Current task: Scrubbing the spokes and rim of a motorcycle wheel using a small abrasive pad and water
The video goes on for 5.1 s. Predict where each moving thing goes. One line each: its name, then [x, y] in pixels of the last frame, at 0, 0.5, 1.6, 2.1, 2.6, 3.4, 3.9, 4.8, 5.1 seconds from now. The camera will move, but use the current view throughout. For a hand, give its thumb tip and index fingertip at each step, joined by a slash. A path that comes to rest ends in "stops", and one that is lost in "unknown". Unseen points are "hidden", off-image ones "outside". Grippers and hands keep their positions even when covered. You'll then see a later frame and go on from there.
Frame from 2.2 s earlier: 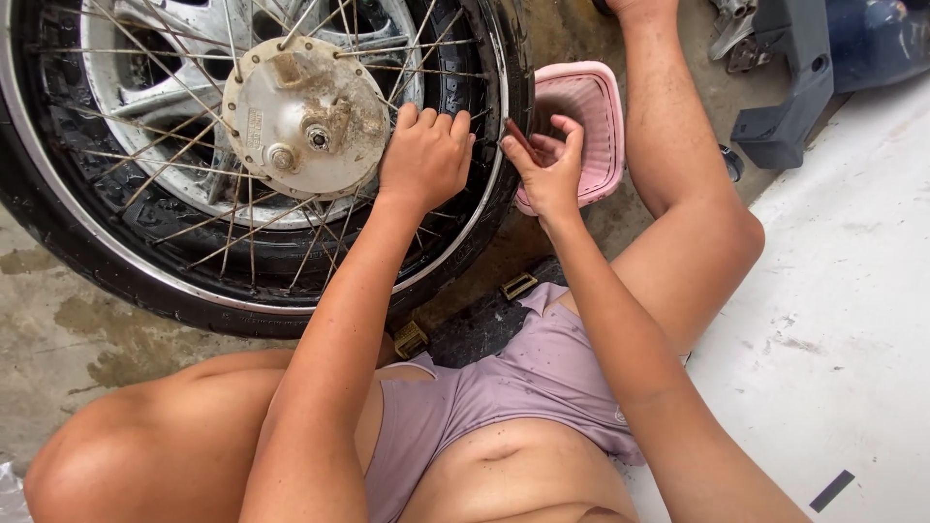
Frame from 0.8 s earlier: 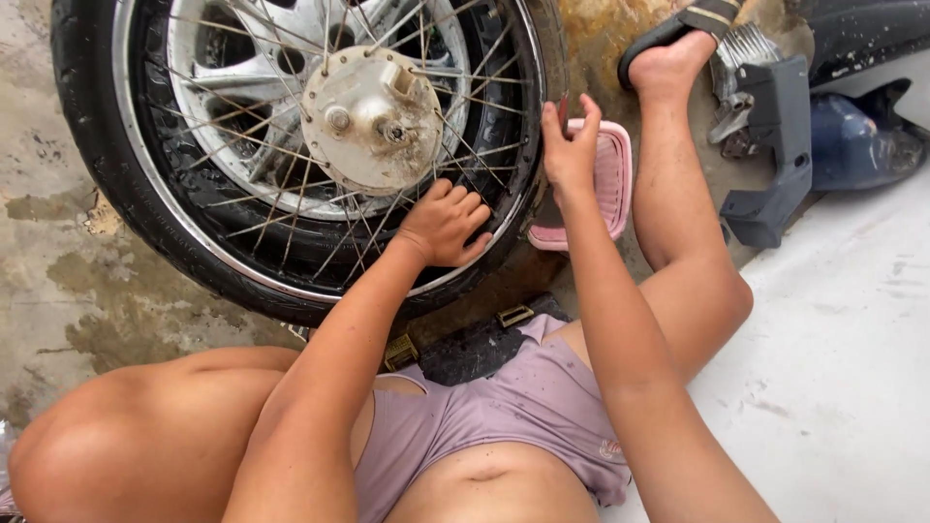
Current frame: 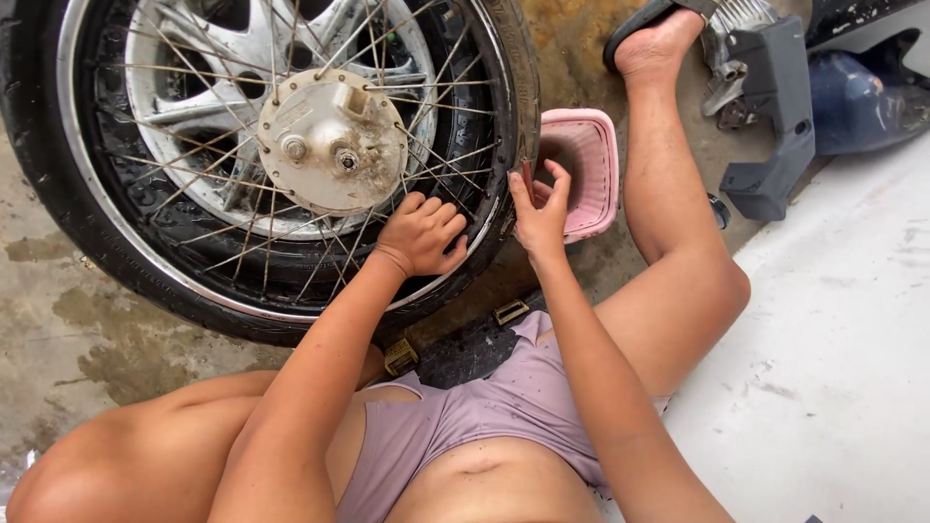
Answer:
small reddish-brown abrasive pad: [527, 180] [516, 11] [499, 93] [513, 222] [542, 194] [507, 197] [474, 225] [504, 176] [504, 173]
wire-spoked motorcycle wheel with black tire: [328, 137] [333, 139] [327, 147] [325, 150] [322, 146] [328, 145] [353, 114] stops
left hand: [463, 232]/[453, 224] [466, 234]/[455, 226] [465, 237]/[450, 230] [463, 234]/[450, 229] [464, 232]/[449, 228] [469, 235]/[460, 223] [441, 244]/[423, 240] [442, 242]/[428, 236] [445, 243]/[429, 235]
right hand: [512, 181]/[544, 164] [482, 1]/outside [476, 97]/[522, 47] [499, 230]/[538, 184] [536, 200]/[539, 193] [513, 223]/[495, 207] [481, 268]/[467, 231] [534, 212]/[496, 188] [537, 208]/[497, 182]

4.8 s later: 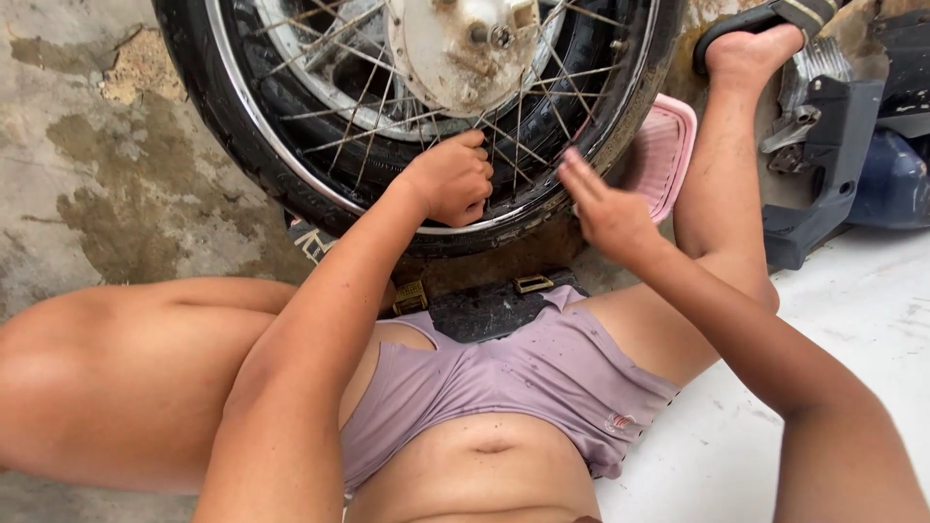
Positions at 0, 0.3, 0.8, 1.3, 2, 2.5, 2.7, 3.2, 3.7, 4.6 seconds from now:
small reddish-brown abrasive pad: [571, 157] [569, 155] [585, 136] [590, 131] [635, 96] [587, 190] [571, 183] [565, 192] [577, 199] [569, 217]
wire-spoked motorcycle wheel with black tire: [459, 41] [460, 38] [460, 39] [458, 43] [460, 42] [455, 28] [437, 28] stops
left hand: [483, 201]/[468, 192] [484, 203]/[468, 191] [484, 200]/[468, 189] [484, 202]/[468, 192] [484, 201]/[467, 194] [530, 190]/[522, 181] [575, 184]/[586, 157] [572, 175]/[553, 181] [568, 203]/[578, 178] [556, 226]/[556, 186]
right hand: [584, 202]/[560, 164] [584, 202]/[561, 160] [611, 175]/[579, 143] [613, 166]/[583, 139] [643, 125]/[628, 104] [599, 187]/[592, 170] [578, 192]/[564, 173] [572, 199]/[582, 201] [581, 210]/[583, 188] [570, 198]/[563, 193]

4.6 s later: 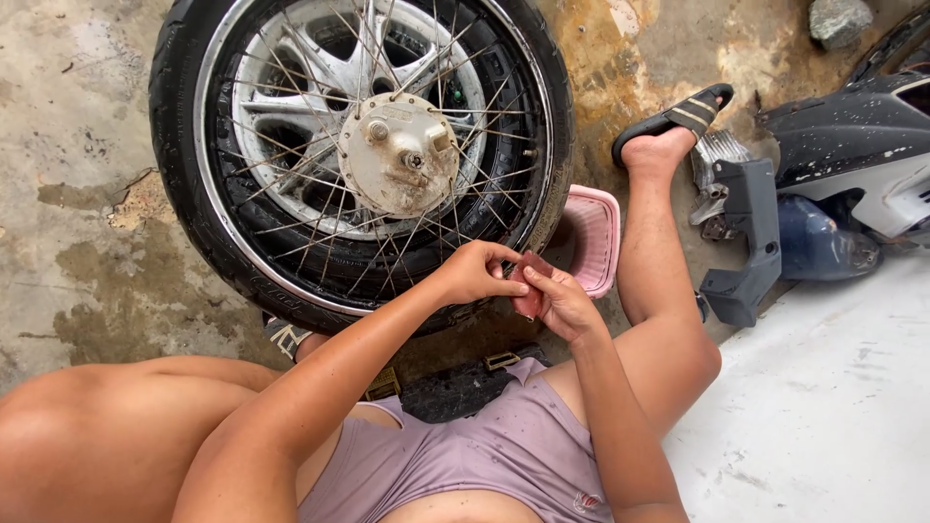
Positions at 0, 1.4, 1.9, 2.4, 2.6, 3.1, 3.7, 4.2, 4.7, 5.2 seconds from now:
small reddish-brown abrasive pad: [530, 283] [552, 205] [548, 205] [555, 192] [562, 168] [559, 174] [543, 214] [541, 209] [528, 225] [516, 241]
wire-spoked motorcycle wheel with black tire: [395, 153] [418, 153] [419, 156] stops
left hand: [521, 292]/[516, 259] [470, 255]/[485, 224] [466, 262]/[475, 221] [471, 258]/[478, 218] [470, 261]/[480, 216] [477, 266]/[482, 221] [486, 261]/[485, 218] [483, 263]/[485, 216] [481, 253]/[486, 208] [478, 249]/[487, 203]
right hand: [528, 267]/[522, 264] [551, 218]/[538, 198] [545, 230]/[534, 217] [554, 222]/[541, 200] [558, 196]/[549, 181] [564, 194]/[549, 190] [547, 238]/[536, 230] [544, 237]/[532, 229] [532, 251]/[521, 240] [513, 265]/[505, 254]

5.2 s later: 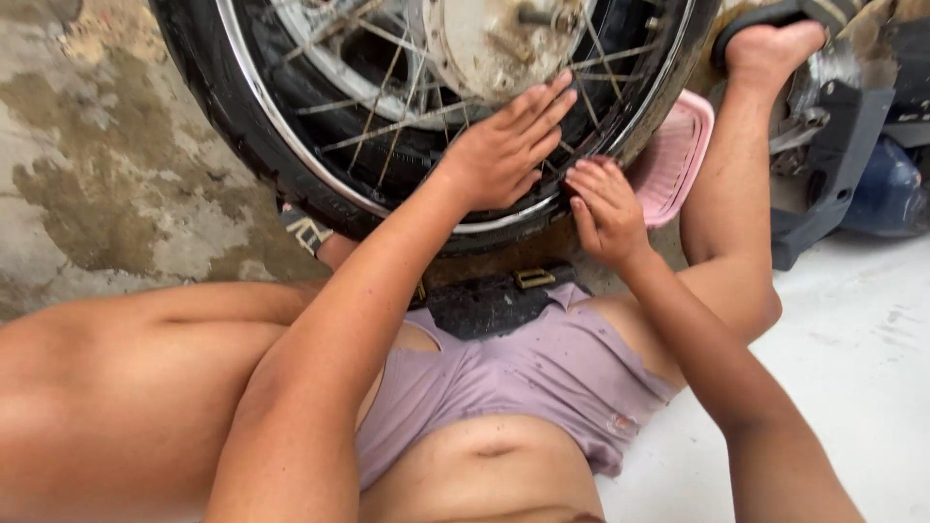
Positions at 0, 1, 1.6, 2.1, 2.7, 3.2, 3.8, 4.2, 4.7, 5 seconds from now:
small reddish-brown abrasive pad: [586, 167] [587, 173] [593, 174] [593, 179] [597, 163] [605, 163] [579, 186] [612, 149] [609, 153] [583, 182]
left hand: [533, 166]/[561, 108] [530, 181]/[558, 118] stops
right hand: [574, 197]/[568, 182] [595, 190]/[585, 169] [605, 180]/[594, 171] [609, 179]/[588, 182] [614, 161]/[587, 161] [632, 160]/[601, 166] [598, 188]/[579, 191] [630, 151]/[605, 157] [629, 144]/[603, 159] [596, 184]/[583, 195]

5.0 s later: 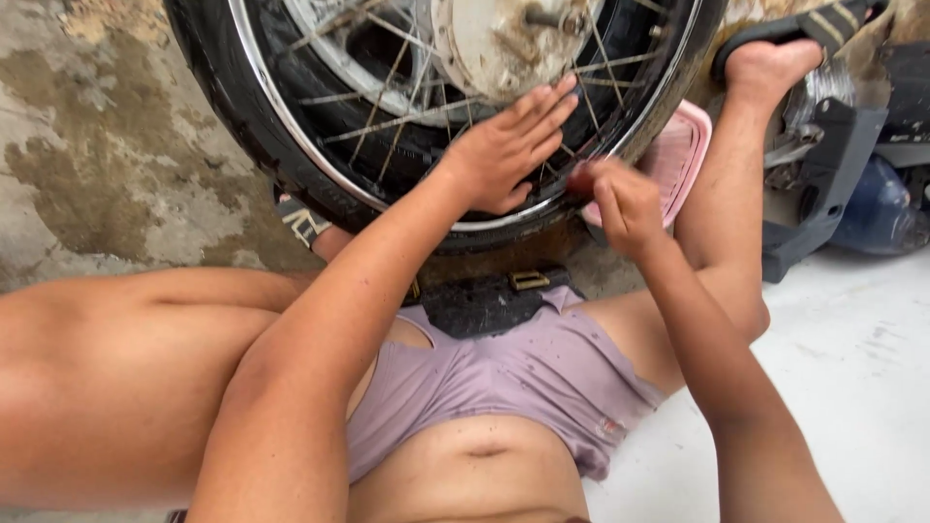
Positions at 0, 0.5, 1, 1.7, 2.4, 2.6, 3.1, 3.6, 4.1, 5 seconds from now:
small reddish-brown abrasive pad: [581, 180] [637, 122] [640, 122] [616, 142] [602, 147] [590, 167] [593, 169] [571, 183] [568, 188] [589, 174]
right hand: [595, 182]/[581, 193] [619, 156]/[612, 132] [623, 158]/[620, 127] [612, 173]/[604, 144] [598, 177]/[586, 152] [586, 201]/[575, 178] [580, 208]/[574, 178] [559, 222]/[549, 196] [557, 222]/[547, 199] [584, 188]/[582, 174]

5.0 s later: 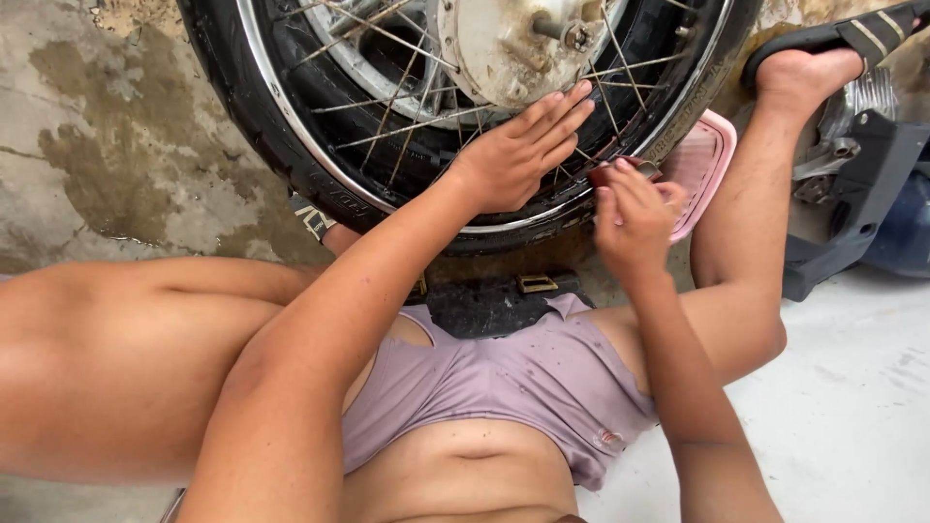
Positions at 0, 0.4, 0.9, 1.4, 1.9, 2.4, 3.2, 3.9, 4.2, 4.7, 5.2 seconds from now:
small reddish-brown abrasive pad: [610, 174] [569, 196] [573, 194] [576, 193] [578, 189] [592, 180] [622, 166] [581, 191] [614, 165] [550, 220] [562, 214]
wire-spoked motorcycle wheel with black tire: [514, 29] [503, 15] [509, 22] [513, 15] [494, 22] [503, 14] [506, 24] [505, 16] [511, 14] [500, 26] [504, 27]
left hand: [539, 163]/[578, 115] [542, 156]/[572, 113] [536, 163]/[573, 120] [536, 156]/[568, 122] [535, 164]/[562, 120] [545, 154]/[573, 113] [545, 154]/[568, 116] [546, 152]/[578, 113] [546, 152]/[570, 114] [542, 162]/[569, 122] [546, 168]/[579, 134]
right hand: [604, 189]/[603, 175] [564, 213]/[553, 202] [573, 211]/[569, 196] [567, 210]/[567, 193] [580, 204]/[572, 214] [594, 196]/[588, 189] [624, 181]/[619, 160] [580, 211]/[569, 189] [613, 185]/[618, 159] [547, 246]/[550, 211] [527, 237]/[572, 204]

